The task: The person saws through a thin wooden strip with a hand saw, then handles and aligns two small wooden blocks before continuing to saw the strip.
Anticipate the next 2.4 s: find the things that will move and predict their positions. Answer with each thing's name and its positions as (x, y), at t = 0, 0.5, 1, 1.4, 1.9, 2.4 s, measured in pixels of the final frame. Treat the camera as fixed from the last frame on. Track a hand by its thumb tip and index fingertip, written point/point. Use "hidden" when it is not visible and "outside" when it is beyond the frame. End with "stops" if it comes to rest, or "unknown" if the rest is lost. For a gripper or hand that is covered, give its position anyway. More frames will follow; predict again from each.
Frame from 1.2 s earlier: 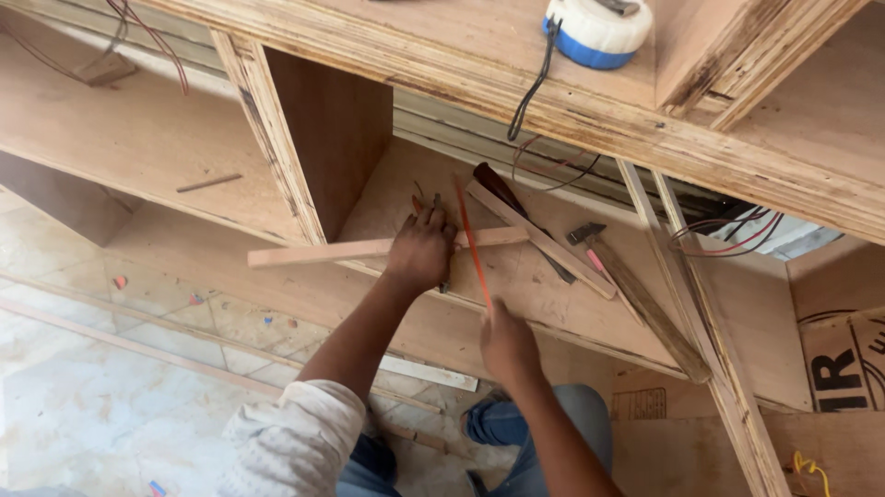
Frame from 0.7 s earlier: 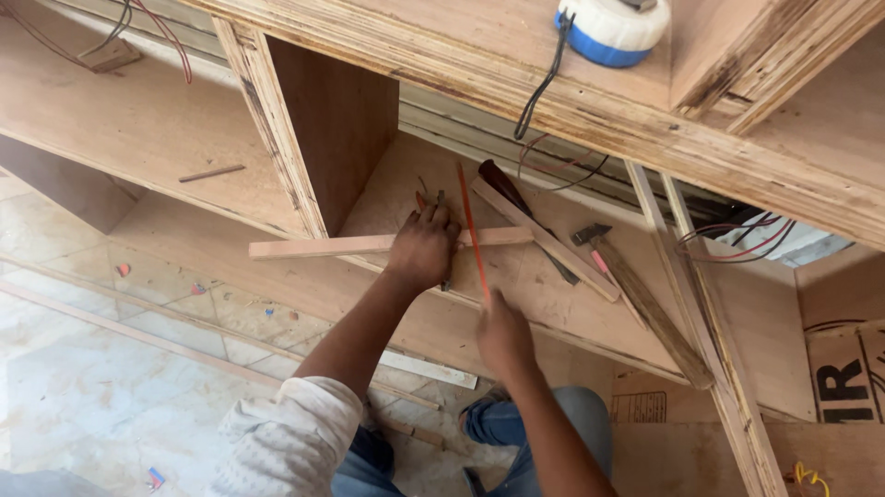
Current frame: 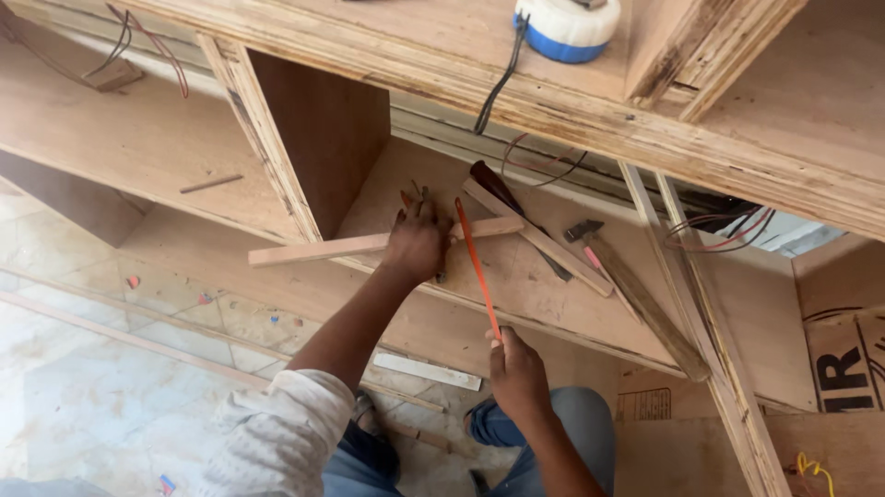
orange hacksaw blade: (478, 273) (484, 277) (461, 204) (474, 244) stops
left hand: (448, 240)/(444, 223) (436, 212)/(424, 202) (433, 213)/(426, 206) (434, 217)/(426, 213) (434, 215)/(431, 215) (434, 211)/(433, 208)
right hand: (496, 344)/(494, 337) (499, 352)/(497, 344) (472, 272)/(480, 262) (489, 314)/(496, 300) (489, 317)/(497, 296) (491, 326)/(501, 302)

